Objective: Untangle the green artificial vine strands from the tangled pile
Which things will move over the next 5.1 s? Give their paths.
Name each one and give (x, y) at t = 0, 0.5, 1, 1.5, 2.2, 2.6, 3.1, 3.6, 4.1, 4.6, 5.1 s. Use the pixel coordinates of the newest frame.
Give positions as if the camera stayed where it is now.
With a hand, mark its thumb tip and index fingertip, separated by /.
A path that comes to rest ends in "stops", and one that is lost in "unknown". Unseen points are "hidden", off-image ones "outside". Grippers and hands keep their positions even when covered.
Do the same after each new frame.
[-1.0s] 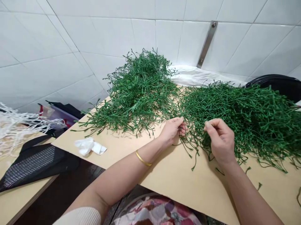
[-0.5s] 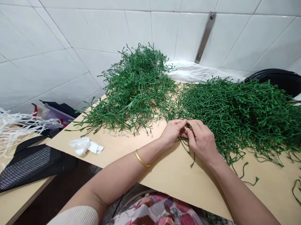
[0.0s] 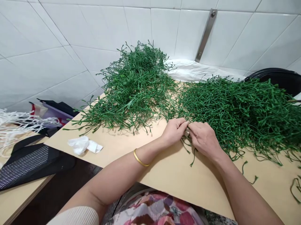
small tangle of green vine strands: (187, 133) (186, 129) (193, 131) (188, 121) (183, 129) (181, 126) (180, 119) (184, 126) (180, 124) (180, 126) (185, 129)
left hand: (190, 123)/(184, 131) (187, 117)/(188, 122) (194, 129)/(196, 134) (185, 116)/(192, 114) (188, 115)/(185, 124) (182, 115)/(181, 116) (177, 113)/(175, 112) (184, 121)/(185, 117) (181, 119)/(179, 115) (183, 123)/(180, 119) (185, 125)/(179, 123)
right hand: (189, 129)/(191, 135) (214, 118)/(216, 111) (192, 121)/(191, 125) (200, 117)/(197, 119) (187, 130)/(182, 125) (185, 132)/(180, 127) (193, 125)/(189, 122) (188, 127)/(187, 125) (216, 115)/(219, 113) (210, 122)/(205, 115) (191, 126)/(186, 124)

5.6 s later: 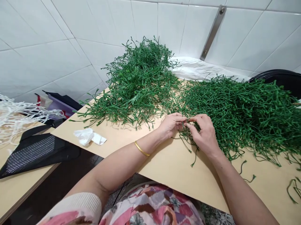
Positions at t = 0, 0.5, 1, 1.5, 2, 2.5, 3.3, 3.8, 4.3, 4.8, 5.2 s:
small tangle of green vine strands: (185, 126) (185, 127) (183, 128) (185, 129) (184, 129) (183, 128) (180, 122) (181, 126) (182, 123) stops
left hand: (187, 119)/(182, 118) (188, 119)/(183, 120) (188, 117)/(181, 120) (187, 121)/(182, 120) (186, 122)/(182, 120) (186, 120)/(184, 119) (180, 110)/(181, 111) (187, 122)/(184, 120) (186, 115)/(187, 119) (188, 118)/(187, 119) (188, 117)/(186, 119)
right hand: (189, 124)/(189, 122) (190, 124)/(189, 126) (189, 124)/(187, 127) (187, 123)/(191, 132) (187, 125)/(189, 132) (186, 125)/(187, 129) (187, 127)/(190, 131) (190, 127)/(181, 119) (189, 123)/(187, 121) stops

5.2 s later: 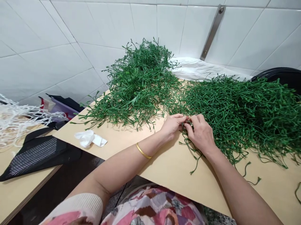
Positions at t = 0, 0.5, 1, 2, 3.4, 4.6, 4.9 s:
small tangle of green vine strands: (185, 124) (185, 128) (175, 110) (185, 116) (190, 129) (183, 125) (186, 127)
left hand: (189, 118)/(187, 120) (184, 119)/(184, 117) (176, 100)/(177, 102) (187, 113)/(186, 114) (192, 125)/(193, 128) (183, 114)/(184, 116) (191, 119)/(186, 124)
right hand: (187, 123)/(189, 123) (185, 127)/(184, 130) (198, 153)/(196, 153) (196, 122)/(198, 113) (196, 128)/(193, 121) (207, 126)/(205, 116) (223, 120)/(213, 117)

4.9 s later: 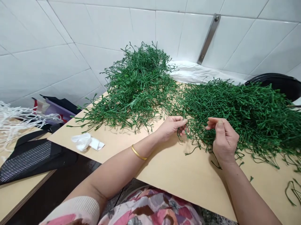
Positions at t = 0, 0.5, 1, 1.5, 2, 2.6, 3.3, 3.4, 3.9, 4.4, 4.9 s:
small tangle of green vine strands: (183, 130) (190, 132) (193, 131) (192, 133) (187, 128) (189, 133) (192, 132) (192, 132) (189, 130) (189, 129) (191, 133)
left hand: (189, 122)/(184, 127) (194, 124)/(188, 132) (197, 125)/(192, 128) (194, 129)/(192, 132) (191, 120)/(188, 124) (194, 127)/(192, 133) (194, 126)/(193, 131) (193, 124)/(191, 128) (191, 125)/(190, 125) (189, 127)/(187, 125) (191, 130)/(187, 130)
right hand: (219, 124)/(209, 120) (196, 129)/(193, 124) (199, 129)/(193, 125) (196, 128)/(193, 135) (230, 115)/(226, 123) (192, 130)/(188, 126) (199, 123)/(197, 132) (211, 118)/(209, 127) (201, 125)/(198, 128) (193, 130)/(191, 130) (191, 131)/(189, 131)

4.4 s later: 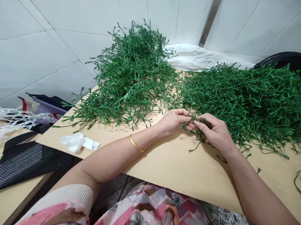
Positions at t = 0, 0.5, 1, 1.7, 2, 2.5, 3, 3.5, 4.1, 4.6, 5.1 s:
small tangle of green vine strands: (193, 122) (194, 126) (193, 127) (193, 127) (195, 127) (202, 128) (194, 125) (190, 126) (194, 126) (192, 126) (190, 119)
left hand: (192, 120)/(190, 118) (195, 124)/(190, 123) (194, 123)/(189, 123) (193, 124)/(191, 128) (198, 123)/(191, 127) (203, 128)/(196, 127) (194, 119)/(185, 119) (195, 118)/(191, 121) (199, 120)/(195, 124) (197, 118)/(191, 120) (184, 104)/(187, 107)
right hand: (197, 123)/(194, 124) (194, 124)/(192, 125) (196, 124)/(189, 121) (195, 124)/(191, 127) (198, 122)/(200, 129) (210, 124)/(208, 130) (260, 113)/(256, 132) (218, 120)/(224, 110) (198, 123)/(199, 120) (195, 127)/(194, 126) (194, 126)/(194, 131)

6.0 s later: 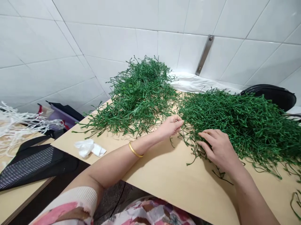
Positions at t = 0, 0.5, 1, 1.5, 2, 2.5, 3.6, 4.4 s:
small tangle of green vine strands: (179, 130) (180, 126) (180, 128) (178, 136) (179, 148) (183, 149) (169, 135) (181, 135)
left hand: (186, 121)/(181, 124) (183, 118)/(180, 125) (184, 120)/(178, 125) (185, 124)/(183, 126) (191, 138)/(189, 138) (189, 138)/(191, 139) (181, 118)/(176, 119) (189, 124)/(182, 127)
right hand: (201, 141)/(199, 136) (194, 131)/(187, 126) (201, 128)/(195, 122) (205, 129)/(200, 124) (207, 127)/(202, 123) (196, 129)/(196, 128) (201, 131)/(200, 120) (195, 127)/(191, 128)

